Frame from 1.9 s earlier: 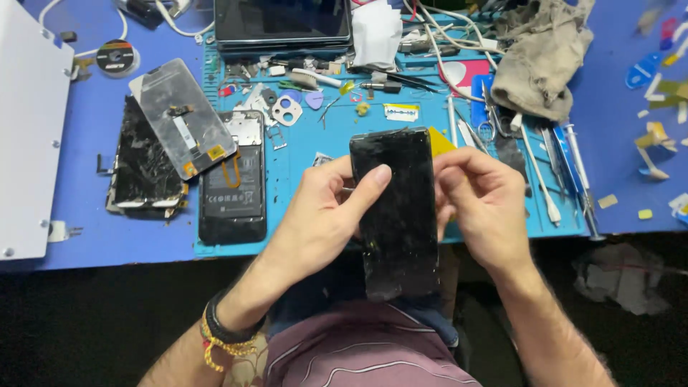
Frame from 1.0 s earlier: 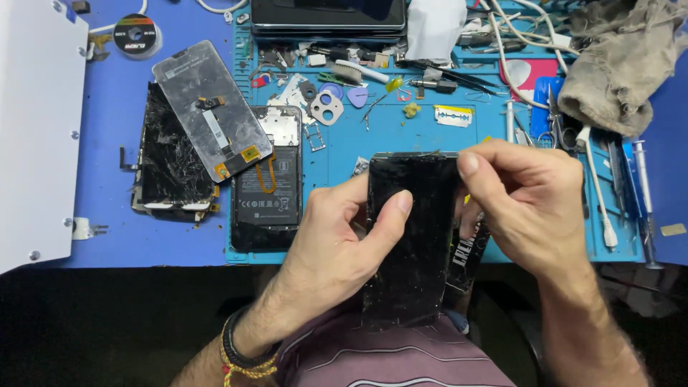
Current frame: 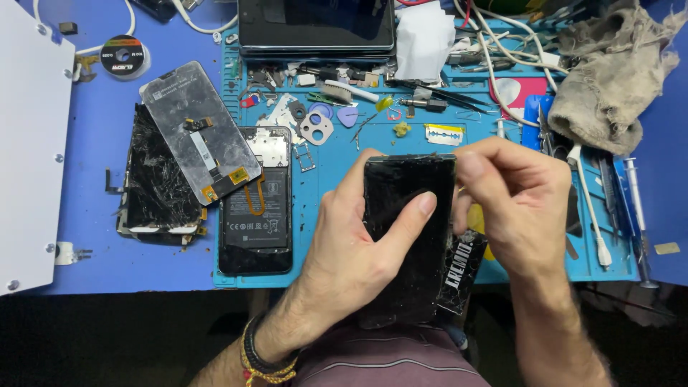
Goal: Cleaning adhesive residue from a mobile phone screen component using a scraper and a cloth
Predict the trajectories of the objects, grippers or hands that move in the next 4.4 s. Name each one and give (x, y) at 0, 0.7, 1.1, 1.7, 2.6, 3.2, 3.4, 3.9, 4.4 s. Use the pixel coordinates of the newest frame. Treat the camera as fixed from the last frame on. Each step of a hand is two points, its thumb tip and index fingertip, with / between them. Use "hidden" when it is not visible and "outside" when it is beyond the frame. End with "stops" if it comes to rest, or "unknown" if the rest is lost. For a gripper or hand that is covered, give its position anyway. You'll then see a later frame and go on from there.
black phone screen panel: (406, 239) (414, 238) (416, 240) (416, 243) (416, 243) (419, 245) (417, 244) (423, 266) (424, 278)
left hand: (428, 198)/(417, 179) (429, 201)/(407, 191) (431, 204)/(407, 191) (432, 209)/(408, 194) (435, 215)/(409, 196) (435, 213)/(411, 195) (434, 215)/(410, 196) (448, 238)/(430, 217) (454, 239)/(433, 226)
right hand: (465, 154)/(447, 169) (472, 164)/(459, 157) (476, 169)/(464, 158) (472, 157)/(461, 164) (488, 173)/(461, 159) (471, 169)/(461, 163) (478, 172)/(461, 165) (462, 196)/(447, 180) (505, 181)/(480, 159)

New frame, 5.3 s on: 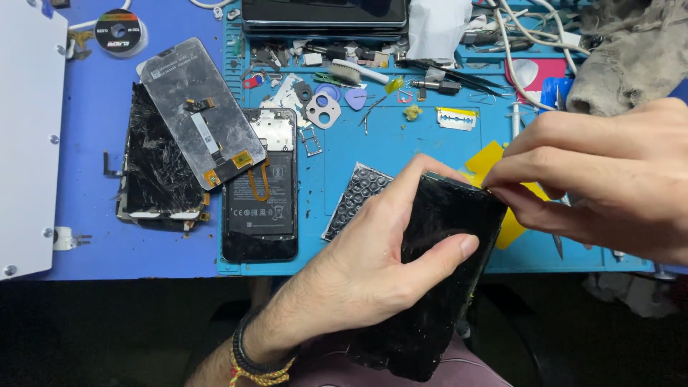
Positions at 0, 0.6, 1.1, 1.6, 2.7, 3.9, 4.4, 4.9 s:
left hand: (470, 238)/(469, 201) (479, 249)/(474, 198) (476, 238)/(467, 194) (474, 243)/(459, 208) (477, 248)/(457, 211) (464, 249)/(443, 213) (466, 247)/(439, 217) (467, 244)/(440, 210)
right hand: (495, 180)/(494, 177) (518, 169)/(496, 171) (508, 215)/(491, 181) (498, 206)/(495, 188) (503, 226)/(487, 191) (466, 183)/(477, 185) (481, 172)/(466, 169) (453, 169)/(461, 178)

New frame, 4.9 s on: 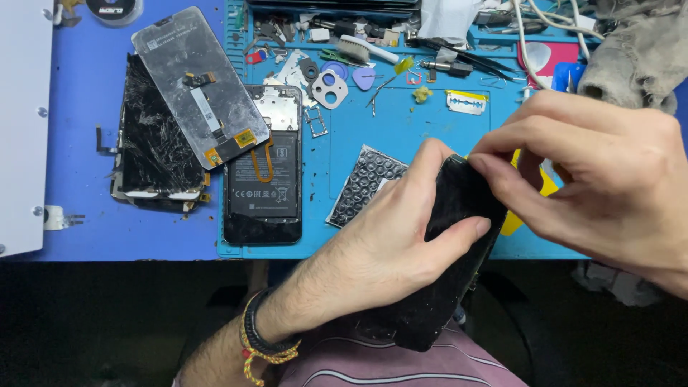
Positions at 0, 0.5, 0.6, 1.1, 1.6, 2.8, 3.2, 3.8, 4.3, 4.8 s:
black phone screen panel: (446, 254) (448, 250) (450, 252) (456, 255) (454, 247) (450, 258) (452, 262) (456, 267) (459, 268) (473, 256)
left hand: (483, 225)/(456, 191) (484, 225)/(443, 193) (485, 227)/(450, 193) (492, 235)/(462, 193) (484, 223)/(459, 183) (486, 229)/(479, 176) (490, 232)/(483, 185) (495, 236)/(489, 183) (499, 237)/(498, 181) (500, 246)/(489, 202)
right hand: (472, 149)/(480, 158) (470, 147)/(475, 161) (477, 137)/(482, 150) (487, 158)/(492, 174) (500, 140)/(500, 151) (517, 154)/(502, 120) (517, 177)/(501, 167) (521, 184)/(510, 174) (534, 186)/(507, 171) (554, 200)/(526, 186)

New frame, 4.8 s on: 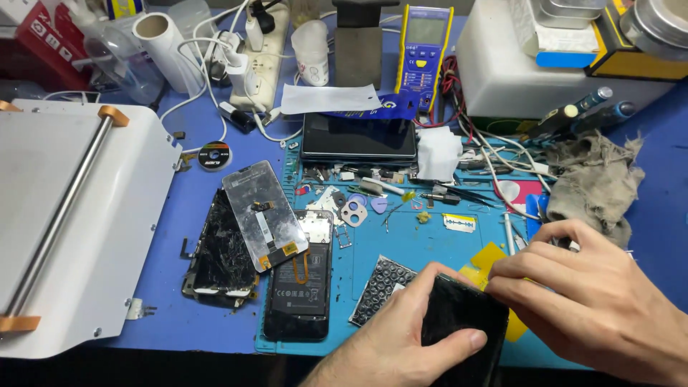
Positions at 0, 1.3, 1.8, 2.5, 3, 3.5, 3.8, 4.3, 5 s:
black phone screen panel: (460, 344) (442, 348) (453, 354) (461, 359) (463, 358) (464, 362) (466, 361) (465, 365) (461, 362)
left hand: (479, 334)/(471, 300) (466, 318)/(456, 272) (481, 332)/(461, 295) (489, 344)/(454, 311) (488, 344)/(457, 309) (492, 352)/(461, 313) (493, 350)/(459, 313) (493, 353)/(472, 309) (485, 347)/(459, 308)
right hand: (510, 297)/(491, 287) (542, 260)/(534, 265) (501, 271)/(488, 253) (498, 293)/(497, 299) (500, 278)/(490, 284) (491, 292)/(495, 306) (499, 291)/(502, 305) (500, 296)/(504, 311) (501, 293)/(500, 303)

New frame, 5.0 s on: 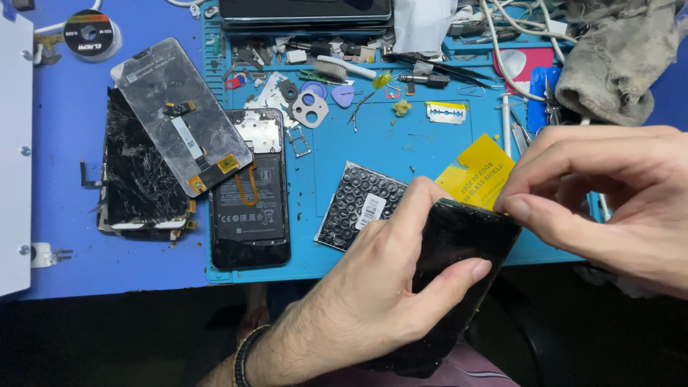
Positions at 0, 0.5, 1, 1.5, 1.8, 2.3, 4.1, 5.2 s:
black phone screen panel: (449, 285) (445, 287) (434, 281) (435, 280) (351, 261) (321, 278) (429, 220) (429, 220)
white wiping cloth: (421, 25) (421, 25) (421, 25) (421, 25) (421, 25) (421, 25) (417, 7) (268, 322)
black bubble-wrap package: (370, 209) (370, 209) (370, 209) (370, 209) (370, 209) (421, 238) (384, 230) (384, 230)
left hand: (482, 269)/(450, 223) (484, 270)/(450, 223) (467, 234)/(439, 207) (454, 230)/(426, 217) (343, 217)/(335, 179) (311, 262)/(283, 216) (365, 338)/(377, 317) (230, 335)/(260, 314)
right hand: (505, 198)/(502, 211) (504, 200)/(509, 220) (502, 192)/(493, 182) (453, 193)/(466, 200) (533, 155)/(512, 150) (424, 288)/(432, 210) outside (83, 11)/outside

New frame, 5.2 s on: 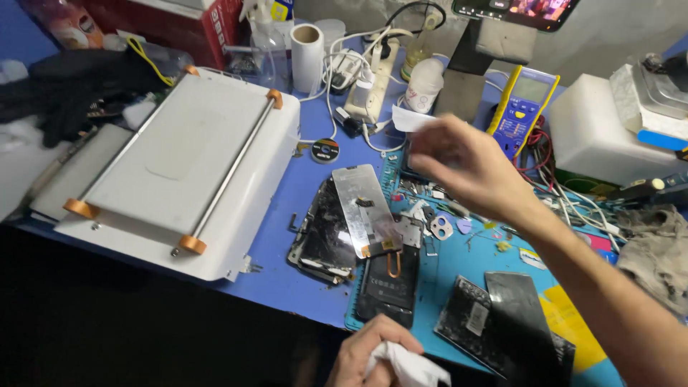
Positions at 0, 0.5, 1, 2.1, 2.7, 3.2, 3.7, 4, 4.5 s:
white wiping cloth: (406, 365) (398, 372) (390, 378) outside outside outside (527, 345) (586, 252) (552, 225)
clear spray bottle: (271, 54) (261, 43) (424, 75) outside outside outside outside outside outside
right hand: (408, 162)/(409, 142) (251, 16)/(259, 2) (494, 17)/outside outside outside outside outside/(577, 386) outside outside

